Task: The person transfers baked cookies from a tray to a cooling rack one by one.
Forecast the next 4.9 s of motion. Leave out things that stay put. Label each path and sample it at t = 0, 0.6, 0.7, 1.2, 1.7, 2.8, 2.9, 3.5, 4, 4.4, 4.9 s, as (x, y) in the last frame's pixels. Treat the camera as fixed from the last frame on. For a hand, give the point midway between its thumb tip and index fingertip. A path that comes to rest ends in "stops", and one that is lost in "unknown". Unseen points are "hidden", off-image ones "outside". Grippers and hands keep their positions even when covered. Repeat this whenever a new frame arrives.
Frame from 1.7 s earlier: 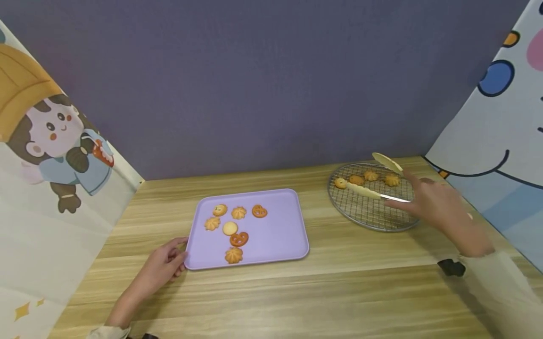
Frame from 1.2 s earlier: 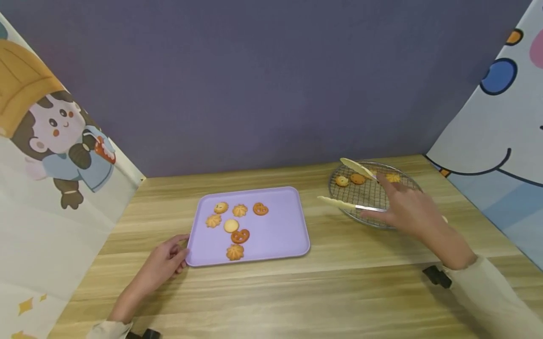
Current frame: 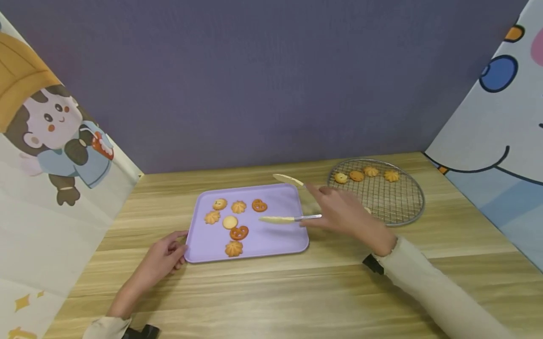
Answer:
metal tongs with cream tips: (301, 202) (282, 210) (283, 208) (284, 205) (286, 205) (288, 206) (294, 208) (317, 211) (340, 207) (350, 200) (364, 194)
light brown pretzel-shaped cookie: (260, 205) (260, 205) (260, 205) (263, 199) (264, 199) (263, 200) (268, 201) (289, 203) (310, 197) (323, 187) (338, 180)
right hand: (305, 206) (286, 212) (286, 212) (288, 209) (289, 209) (294, 210) (300, 212) (325, 216) (347, 213) (358, 205) (371, 199)

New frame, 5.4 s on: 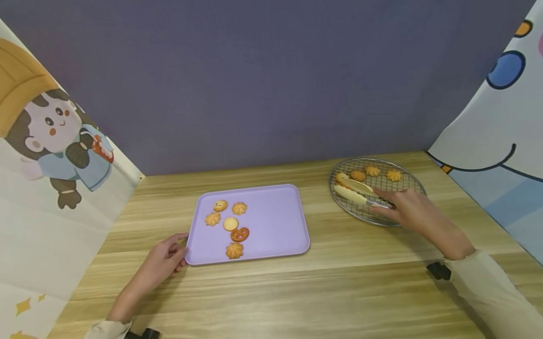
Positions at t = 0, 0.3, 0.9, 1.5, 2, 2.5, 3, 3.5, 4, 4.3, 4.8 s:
metal tongs with cream tips: (369, 196) (371, 197) (372, 198) (370, 197) (358, 200) (341, 212) (315, 224) (295, 224) (275, 231) (265, 234) (265, 234)
right hand: (376, 201) (377, 202) (378, 202) (376, 202) (365, 205) (347, 215) (323, 228) (301, 223) (282, 235) (272, 238) (271, 241)

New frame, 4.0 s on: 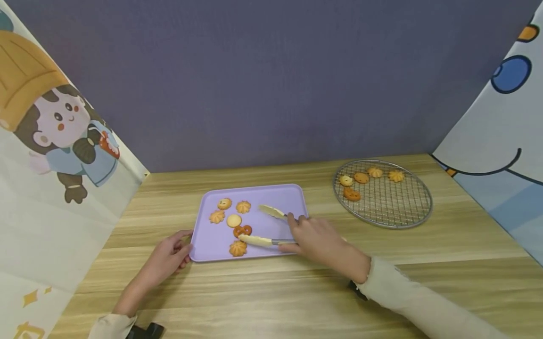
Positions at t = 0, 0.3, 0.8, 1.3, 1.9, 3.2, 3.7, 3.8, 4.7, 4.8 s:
metal tongs with cream tips: (279, 230) (270, 232) (269, 233) (278, 232) (291, 227) (352, 217) (375, 200) (379, 199) (401, 195) (402, 196)
dark brown pretzel-shaped cookie: (243, 232) (243, 232) (243, 230) (248, 231) (259, 225) (314, 206) (339, 189) (343, 186) (369, 184) (370, 185)
right hand: (286, 234) (276, 237) (275, 240) (284, 238) (297, 233) (360, 223) (384, 208) (388, 206) (410, 202) (411, 203)

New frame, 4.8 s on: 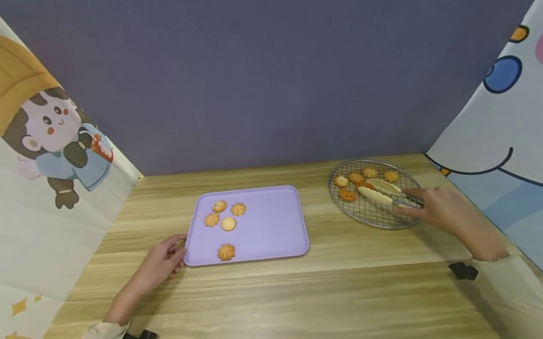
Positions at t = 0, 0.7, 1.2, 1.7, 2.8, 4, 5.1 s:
metal tongs with cream tips: (397, 197) (397, 200) (398, 199) (388, 198) (346, 220) (262, 233) (254, 244)
right hand: (406, 203) (406, 207) (406, 205) (396, 204) (356, 223) (267, 231) (261, 250)

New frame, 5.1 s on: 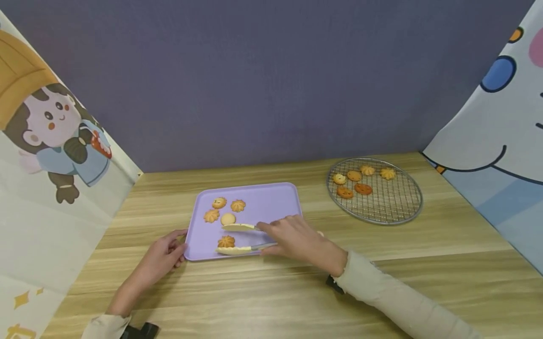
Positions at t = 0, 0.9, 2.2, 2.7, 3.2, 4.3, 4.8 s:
metal tongs with cream tips: (254, 239) (254, 239) (316, 225) (368, 204) (391, 186) (404, 189) (403, 189)
golden flower-shaped cookie: (227, 243) (228, 239) (282, 218) (334, 191) (357, 175) (378, 179) (377, 178)
right hand: (261, 245) (260, 242) (323, 228) (376, 210) (399, 193) (412, 196) (410, 196)

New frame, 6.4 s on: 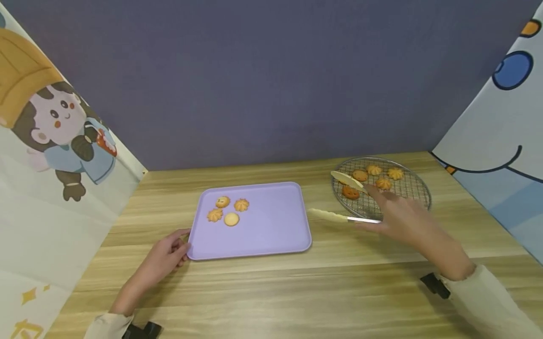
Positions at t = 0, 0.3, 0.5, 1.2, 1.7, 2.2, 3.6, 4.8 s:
metal tongs with cream tips: (356, 204) (343, 213) (331, 218) (303, 214) (294, 209) (278, 207) (267, 208) (307, 218)
golden flower-shaped cookie: (241, 204) (241, 204) (241, 204) (241, 204) (241, 204) (241, 204) (242, 204) (275, 209)
right hand: (364, 206) (350, 216) (340, 222) (309, 216) (299, 211) (289, 217) (277, 221) (319, 228)

